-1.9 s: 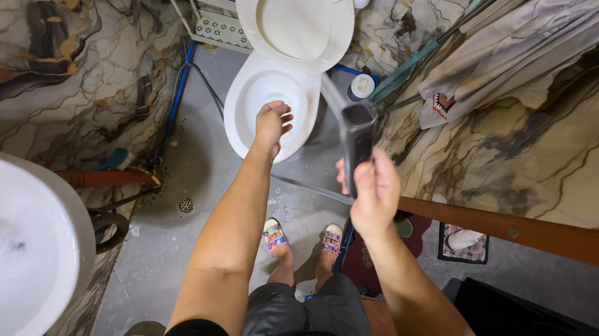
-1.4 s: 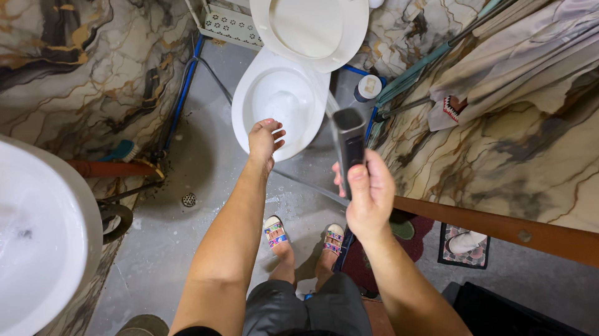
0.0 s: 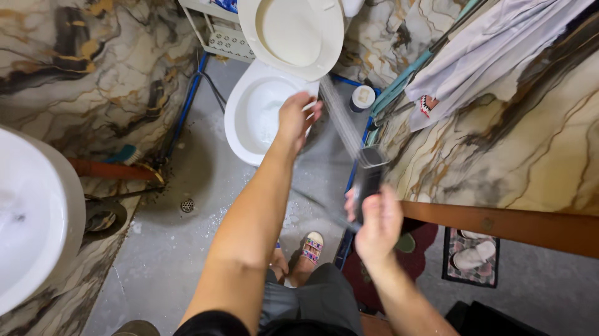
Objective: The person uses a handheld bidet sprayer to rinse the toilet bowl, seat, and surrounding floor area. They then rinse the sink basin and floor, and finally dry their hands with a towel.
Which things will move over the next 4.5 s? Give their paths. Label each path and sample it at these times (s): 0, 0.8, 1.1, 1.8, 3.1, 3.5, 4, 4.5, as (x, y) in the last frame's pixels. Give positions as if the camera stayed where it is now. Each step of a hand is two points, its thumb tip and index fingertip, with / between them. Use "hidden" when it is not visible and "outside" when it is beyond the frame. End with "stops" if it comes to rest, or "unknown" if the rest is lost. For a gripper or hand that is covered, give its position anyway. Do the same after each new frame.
dark gray handheld bidet sprayer: (368, 185) (322, 172) (296, 185) (283, 201) (256, 211) (235, 217) (224, 211) (234, 210)
left hand: (306, 97)/(308, 93) (278, 126)/(280, 124) (278, 121)/(276, 111) (266, 107)/(269, 106) (249, 149)/(254, 145) (224, 146)/(232, 137) (226, 130)/(234, 124) (246, 144)/(251, 145)
right hand: (374, 198)/(362, 188) (324, 177)/(320, 174) (297, 194)/(300, 182) (287, 208)/(289, 198) (257, 216)/(263, 210) (237, 223)/(240, 211) (226, 216)/(229, 205) (235, 216)/(239, 206)

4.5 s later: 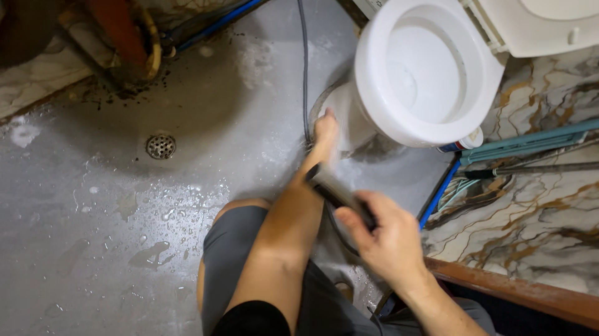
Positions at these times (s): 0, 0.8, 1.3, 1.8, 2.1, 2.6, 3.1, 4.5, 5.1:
dark gray handheld bidet sprayer: (343, 199) (397, 244) (403, 242) (404, 231) (389, 196) (396, 275) (394, 281) (393, 251) (382, 236)
left hand: (333, 111)/(334, 117) (344, 109)/(345, 107) (365, 155)/(367, 159) (384, 172)/(380, 167) (401, 195)/(392, 203) (396, 293)/(394, 270) (392, 302)/(389, 279) (393, 270)/(384, 250) (382, 253)/(368, 234)
right hand: (340, 213)/(356, 198) (394, 258)/(405, 238) (406, 254)/(403, 240) (418, 236)/(393, 237) (396, 209)/(384, 194) (416, 166)/(395, 154) (425, 160)/(409, 146) (377, 163)/(372, 165) (370, 162)/(360, 166)

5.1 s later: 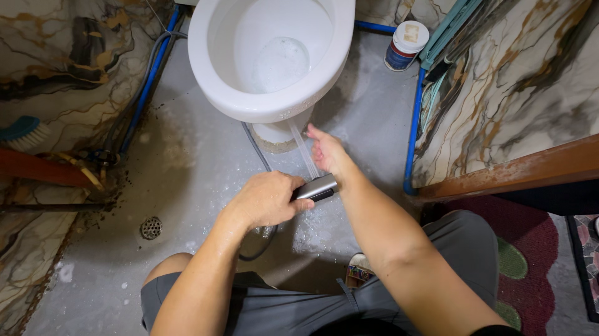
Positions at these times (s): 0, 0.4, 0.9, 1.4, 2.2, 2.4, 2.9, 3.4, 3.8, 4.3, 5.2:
dark gray handheld bidet sprayer: (307, 191) (324, 211) (317, 166) (325, 137) (293, 194) (320, 157) (289, 178) (396, 106) (329, 187) (433, 117) (300, 190)
left hand: (311, 206)/(297, 198) (327, 228)/(325, 213) (326, 181)/(319, 166) (254, 121)/(253, 117) (205, 78)/(221, 72) (215, 60)/(199, 62) (186, 34)/(215, 54) (264, 46)/(259, 35) (288, 59)/(287, 48) (283, 45)/(285, 73) (192, 82)/(214, 71)
right hand: (311, 127)/(308, 136) (315, 122)/(310, 127) (330, 131)/(313, 134) (342, 135)/(312, 149) (302, 210)/(309, 195) (320, 190)/(316, 179) (300, 194)/(305, 180) (400, 124)/(376, 132) (347, 199)/(334, 198) (450, 120)/(413, 129) (303, 202)/(313, 202)

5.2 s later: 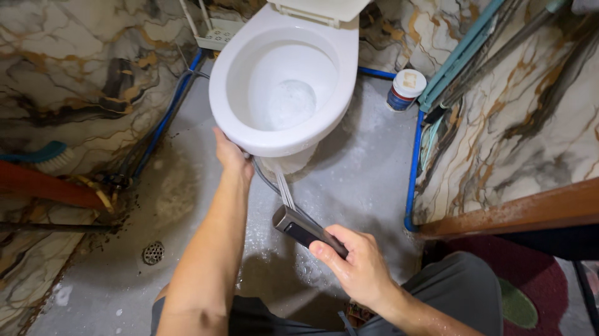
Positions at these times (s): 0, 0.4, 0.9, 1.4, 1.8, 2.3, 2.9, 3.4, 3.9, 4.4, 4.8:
dark gray handheld bidet sprayer: (310, 232) (331, 203) (372, 141) (434, 125) (534, 10) outside (588, 5) outside outside (544, 56) outside
cream toilet seat ring: (320, 6) (320, 6) (320, 6) (320, 6) (320, 6) (320, 6) (320, 6) outside outside outside (293, 26)
left hand: (213, 126)/(233, 116) (220, 107)/(224, 105) (263, 55)/(273, 83) (301, 89)/(293, 88) outside outside outside outside unknown
right hand: (313, 245)/(322, 245) (340, 229)/(333, 211) (390, 144)/(375, 162) (435, 139)/(403, 136) (566, 51)/(479, 58) outside/(523, 32) outside/(538, 39) unknown

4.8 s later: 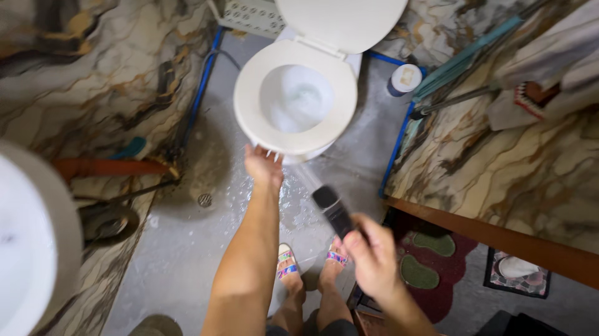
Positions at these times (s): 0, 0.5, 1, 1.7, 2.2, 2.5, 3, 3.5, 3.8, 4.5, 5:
dark gray handheld bidet sprayer: (338, 216) (397, 197) (332, 246) (368, 236) (339, 243) (341, 229) (360, 167) (393, 158) (422, 161) (416, 200) (412, 207)
left hand: (245, 147)/(265, 138) (241, 142)/(257, 144) (257, 164)/(268, 168) (284, 177)/(284, 171) (262, 143)/(268, 159) (263, 153)/(267, 155) (250, 161)/(251, 153) (305, 149)/(307, 125) (312, 160)/(314, 137) (281, 197)/(282, 182) (281, 198)/(283, 183)
right hand: (349, 236)/(338, 232) (404, 213)/(383, 210) (347, 263)/(340, 267) (368, 256)/(360, 256) (343, 274)/(334, 262) (350, 255)/(336, 238) (362, 214)/(342, 176) (396, 206)/(372, 169) (425, 204)/(390, 181) (440, 214)/(400, 203) (427, 221)/(397, 213)

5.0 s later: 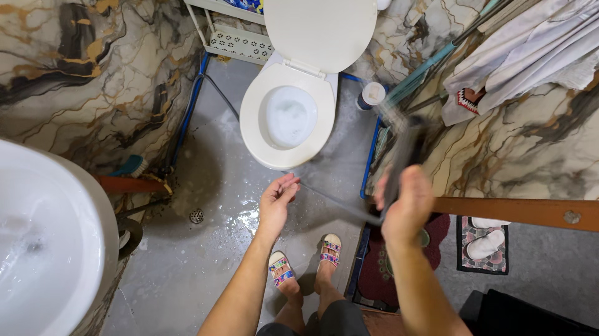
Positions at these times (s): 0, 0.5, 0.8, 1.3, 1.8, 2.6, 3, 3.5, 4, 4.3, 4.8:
dark gray handheld bidet sprayer: (402, 165) (401, 210) (404, 196) (375, 186) (388, 129) (432, 94) (349, 158) (313, 185) (320, 184) (326, 179) (335, 161)
cream toilet lid: (320, 23) (320, 23) (320, 23) (320, 23) (320, 23) (325, 4) (290, 91) (289, 107) stops
left hand: (292, 185)/(292, 174) (295, 143)/(293, 138) (288, 158)/(286, 154) (284, 155)/(284, 152) (273, 79)/(282, 95) outside (285, 133)/(257, 129) (267, 159)/(275, 159) (276, 171)/(278, 170) (281, 178)/(282, 178) (295, 158)/(293, 158)
right hand: (414, 171)/(391, 173) (407, 216)/(384, 215) (418, 203)/(391, 199) (383, 191)/(368, 198) (397, 136)/(376, 142) (449, 100)/(414, 107) (358, 165)/(352, 168) (320, 194)/(325, 195) (328, 187)/(332, 186) (329, 183)/(337, 178) (339, 167)/(341, 167)

